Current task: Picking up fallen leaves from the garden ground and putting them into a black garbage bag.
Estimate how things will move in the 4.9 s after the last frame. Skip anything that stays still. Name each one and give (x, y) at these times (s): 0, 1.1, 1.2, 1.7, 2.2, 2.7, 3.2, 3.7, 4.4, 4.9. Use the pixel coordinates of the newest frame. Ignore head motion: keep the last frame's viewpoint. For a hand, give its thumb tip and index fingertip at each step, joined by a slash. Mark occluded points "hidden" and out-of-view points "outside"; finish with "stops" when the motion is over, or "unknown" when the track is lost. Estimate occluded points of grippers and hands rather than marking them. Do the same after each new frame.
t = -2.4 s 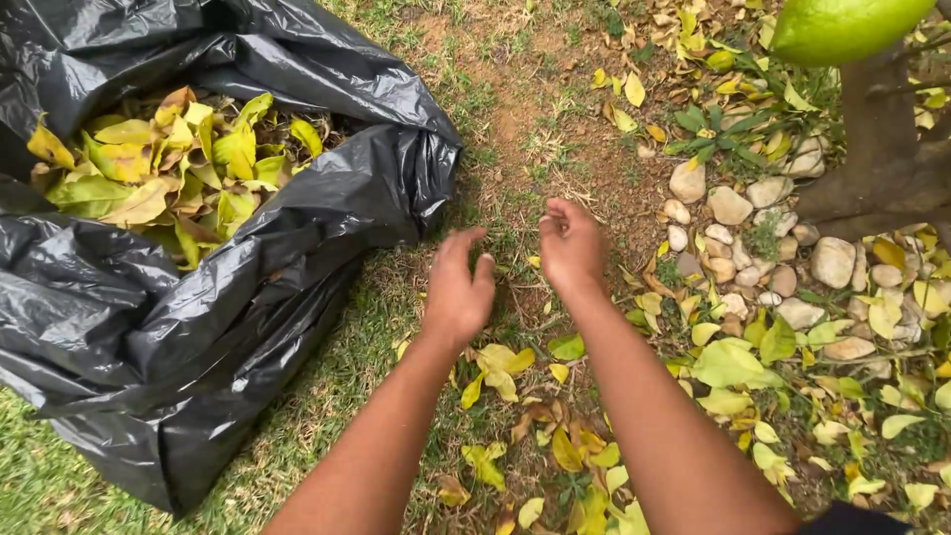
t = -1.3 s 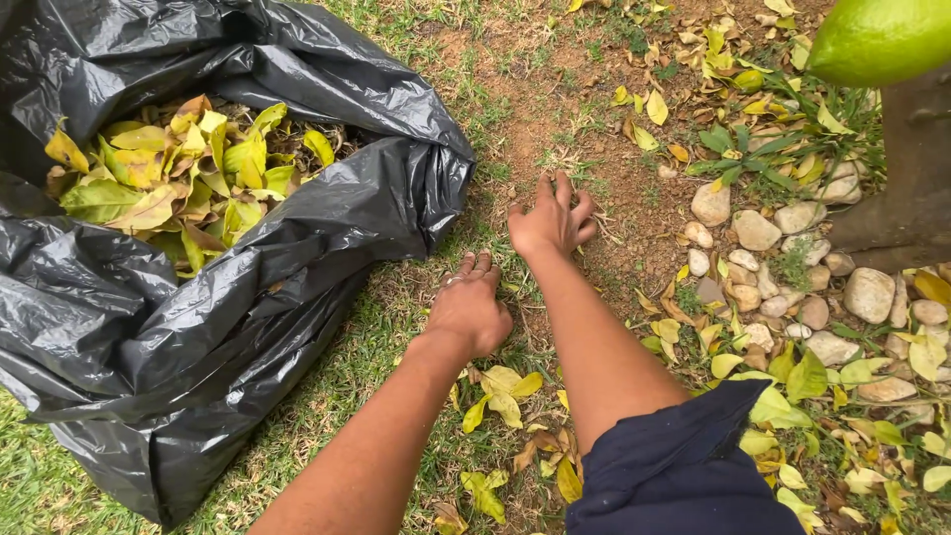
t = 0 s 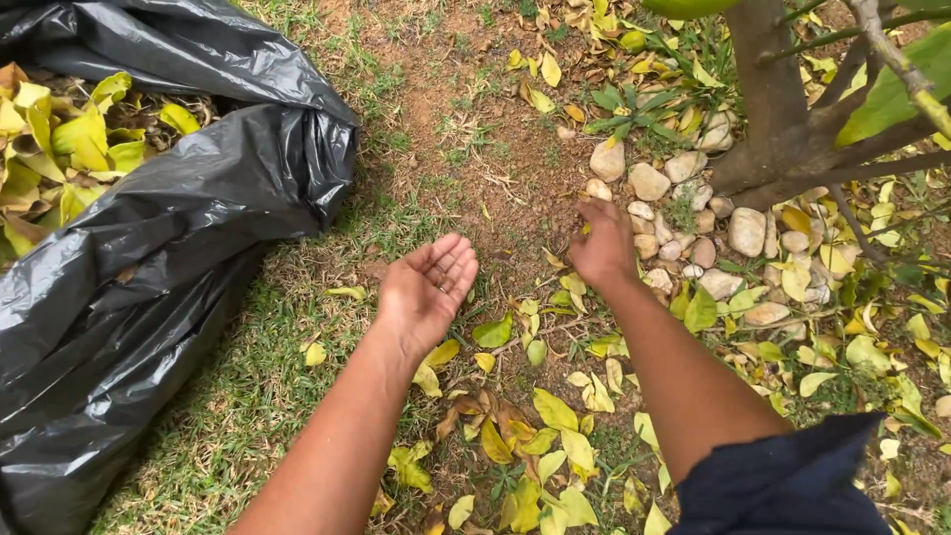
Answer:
bunch of small brown and green leaves: hidden (438, 262) (434, 272) (421, 274) (509, 270) (504, 292) (505, 286) (505, 262) (519, 286) (485, 260)
left hand: (424, 247)/(458, 235) (427, 233)/(461, 219) (423, 240)/(456, 227) (411, 243)/(441, 234) (494, 240)/(526, 229) (499, 261)/(526, 253) (498, 253)/(526, 247) (494, 240)/(521, 229) (512, 259)/(537, 252) (466, 238)/(491, 223)
right hand: (579, 236)/(578, 204) (530, 183)/(524, 199) (545, 195)/(548, 187) (542, 198)/(563, 189) (597, 214)/(585, 229) (601, 241)/(612, 225) (592, 234)/(623, 224) (559, 246)/(551, 262) (624, 247)/(632, 246) (507, 251)/(497, 257)

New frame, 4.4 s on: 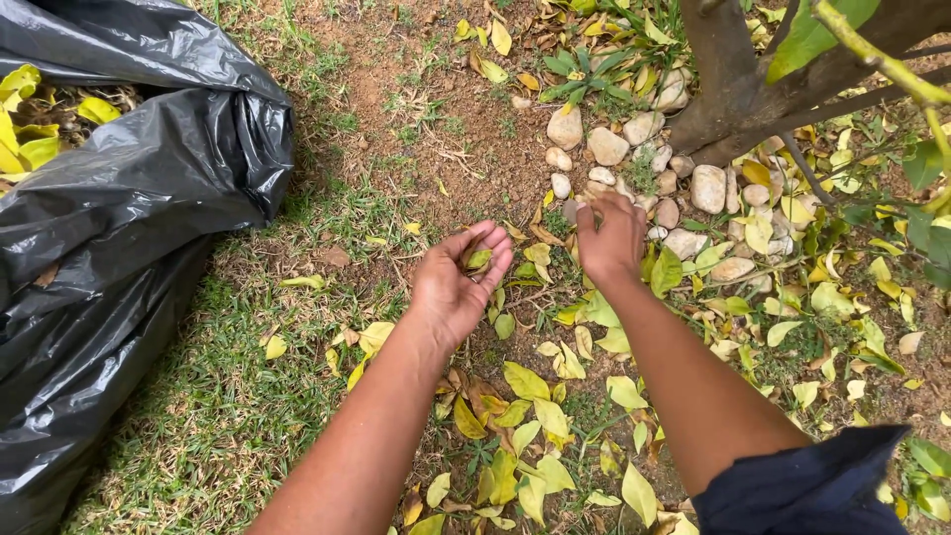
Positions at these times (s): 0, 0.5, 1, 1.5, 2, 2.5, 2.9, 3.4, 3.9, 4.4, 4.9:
bunch of small brown and green leaves: (475, 260) (440, 237) (435, 250) (436, 249) (443, 250) (430, 260) (424, 265) (434, 268) (427, 264) (427, 269) (435, 261)
left hand: (466, 232)/(491, 223) (418, 216)/(443, 198) (422, 224)/(448, 212) (423, 223)/(449, 210) (432, 222)/(455, 213) (419, 234)/(444, 222) (411, 238)/(435, 229) (421, 241)/(449, 232) (416, 236)/(440, 228) (415, 242)/(438, 232) (422, 234)/(446, 225)
right hand: (582, 213)/(591, 211) (455, 223)/(446, 230) (572, 216)/(577, 197) (575, 227)/(573, 199) (595, 204)/(590, 195) (582, 201)/(567, 185) (578, 203)/(574, 197) (569, 204)/(569, 196) (584, 195)/(580, 183) (567, 216)/(572, 194) (578, 186)/(582, 179)

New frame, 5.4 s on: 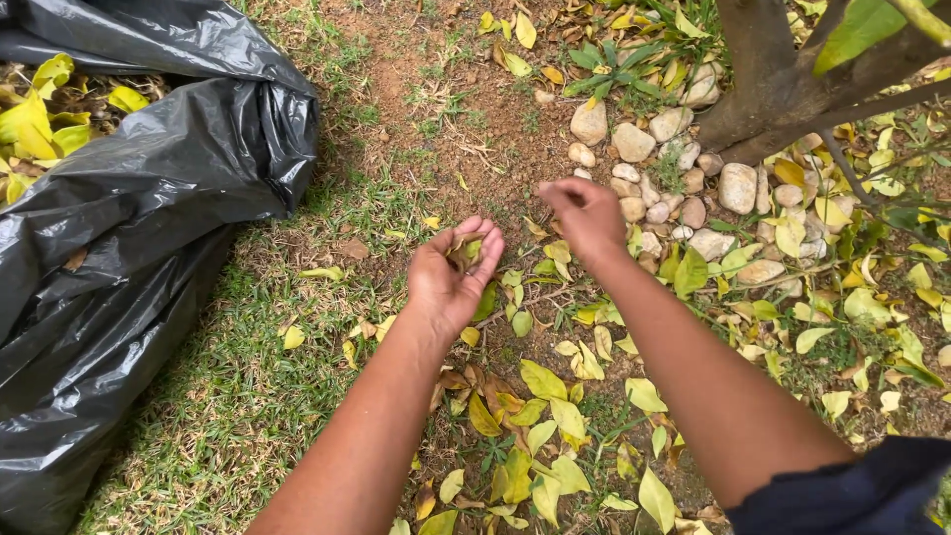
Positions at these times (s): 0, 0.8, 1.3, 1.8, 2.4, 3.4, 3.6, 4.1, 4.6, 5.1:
flat grey-brown stone: (597, 223) (597, 223) (597, 223) (597, 223) (597, 223) (610, 225) (607, 218) (608, 207) (610, 198) (611, 191)
bunch of small brown and green leaves: (467, 253) (456, 258) (437, 242) (476, 264) (482, 265) (462, 263) (468, 263) (453, 264) stops
left hand: (449, 230)/(481, 219) (443, 234)/(470, 223) (426, 224)/(457, 210) (464, 237)/(494, 228) (471, 240)/(501, 232) (446, 233)/(480, 223) (451, 232)/(484, 225) (436, 231)/(467, 221) stops
right hand: (542, 192)/(541, 195) (540, 224)/(562, 207) (451, 254)/(451, 238) (645, 246)/(648, 222) (643, 262)/(648, 254) (606, 241)/(615, 224) (601, 235)/(617, 215) (585, 220)/(570, 189) (587, 211)/(583, 192) (541, 210)/(535, 209)

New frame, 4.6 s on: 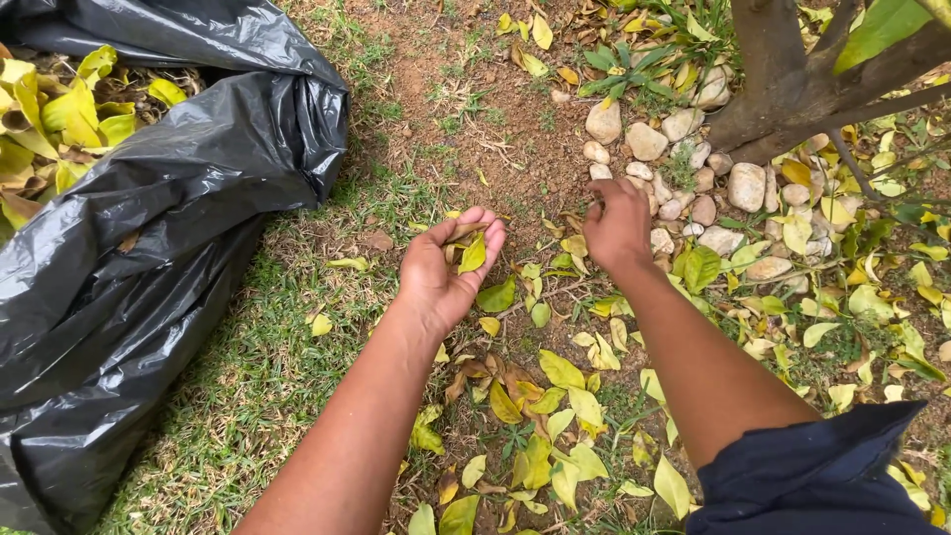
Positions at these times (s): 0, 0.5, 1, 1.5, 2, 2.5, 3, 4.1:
bunch of small brown and green leaves: (468, 251) (471, 251) (468, 258) (462, 255) (443, 267) (279, 314) outside hidden
left hand: (452, 219)/(481, 211) (455, 219)/(483, 209) (452, 230)/(482, 220) (448, 227)/(476, 217) (425, 237)/(451, 225) (229, 257)/(298, 224) outside unknown
right hand: (598, 204)/(593, 186) (554, 203)/(549, 202) (566, 182)/(566, 184) (554, 217)/(552, 205) (499, 186)/(509, 168) (346, 268)/(360, 243) outside outside

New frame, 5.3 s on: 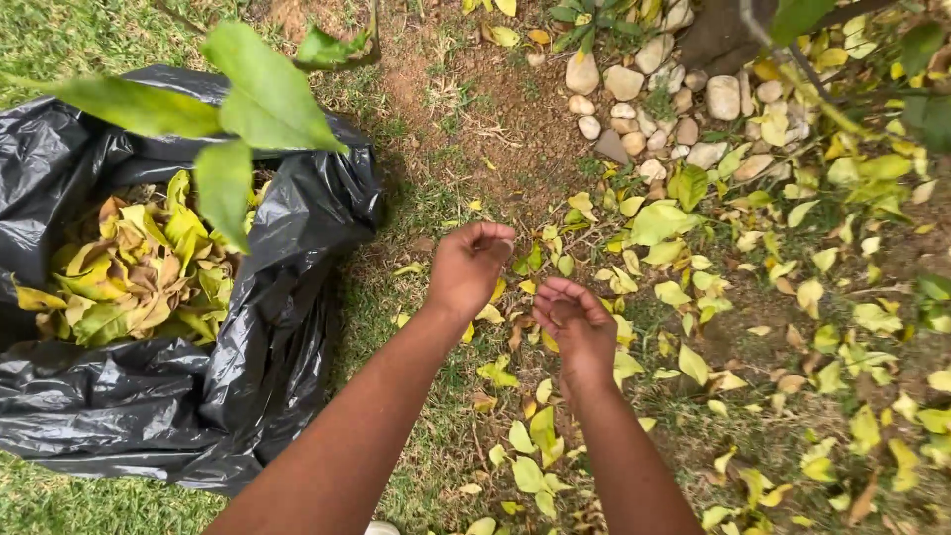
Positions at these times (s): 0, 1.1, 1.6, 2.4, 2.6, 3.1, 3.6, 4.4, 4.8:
bunch of yellow leaves: hidden (482, 207) (480, 213) (457, 275) (455, 275) (407, 291) (408, 298) (363, 313) (367, 314)
narrow yellow-green leaf: (407, 269) (407, 269) (407, 269) (407, 269) (407, 269) (407, 269) (407, 269) (407, 269) (402, 290)
left hand: (509, 243)/(514, 239) (483, 242)/(493, 215) (471, 222)/(472, 211) (449, 251)/(466, 251) (450, 253)/(464, 247) (390, 269)/(414, 260) (387, 281)/(411, 270) (340, 297)/(358, 288) (343, 295)/(363, 286)
right hand: (553, 296)/(548, 280) (520, 267)/(518, 252) (520, 258)/(518, 245) (510, 240)/(505, 232) (500, 242)/(495, 235) (482, 262)/(466, 246) (431, 297)/(420, 295) (412, 303)/(407, 284) (400, 305)/(401, 295)

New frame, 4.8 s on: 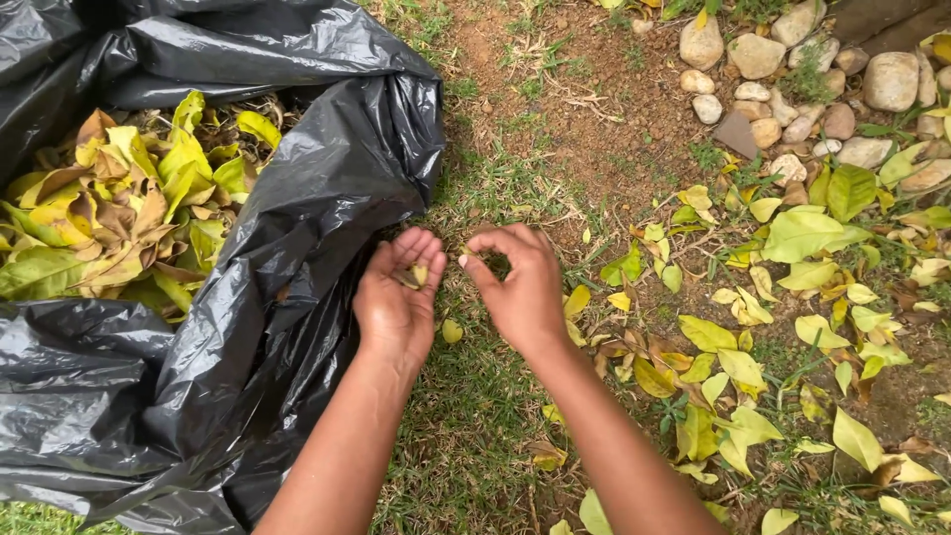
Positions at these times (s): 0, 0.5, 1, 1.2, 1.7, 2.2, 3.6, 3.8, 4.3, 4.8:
bunch of yellow leaves: (413, 276) (405, 269) (409, 275) (430, 277) (500, 283) (498, 289) (519, 288) (519, 288) (516, 290) (557, 286)
narrow yellow-green leaf: (467, 253) (403, 270) (407, 275) (427, 277) hidden hidden hidden hidden hidden hidden
small oval yellow leaf: (452, 330) (452, 330) (453, 311) (500, 265) (492, 279) (490, 285) hidden hidden hidden hidden
broad pale yellow leaf: (551, 308) (551, 308) (551, 308) (551, 308) (551, 308) (547, 297) (515, 284) (512, 281) (509, 282) (557, 283)
bright yellow leaf: (576, 300) (576, 300) (576, 300) (576, 300) (576, 300) hidden (554, 275) (530, 284) hidden hidden
rounded green leaf: (623, 267) (623, 267) (623, 267) (623, 267) (623, 267) (623, 267) hidden hidden hidden (574, 260)
left hand: (383, 242)/(414, 234) (369, 237)/(397, 223) (375, 238)/(403, 230) (397, 239)/(429, 230) (477, 247)/(511, 236) (476, 255)/(507, 246) (488, 261)/(524, 246) (495, 255)/(533, 241) (493, 259)/(532, 243) (534, 240)/(575, 233)
right hand: (470, 262)/(473, 247) (444, 363)/(440, 317) (444, 319)/(435, 308) (477, 275)/(476, 261) (597, 297)/(586, 268) (567, 319)/(562, 295) (571, 290)/(575, 287) (561, 265)/(552, 258) (622, 280)/(617, 261) (593, 236)/(587, 240)

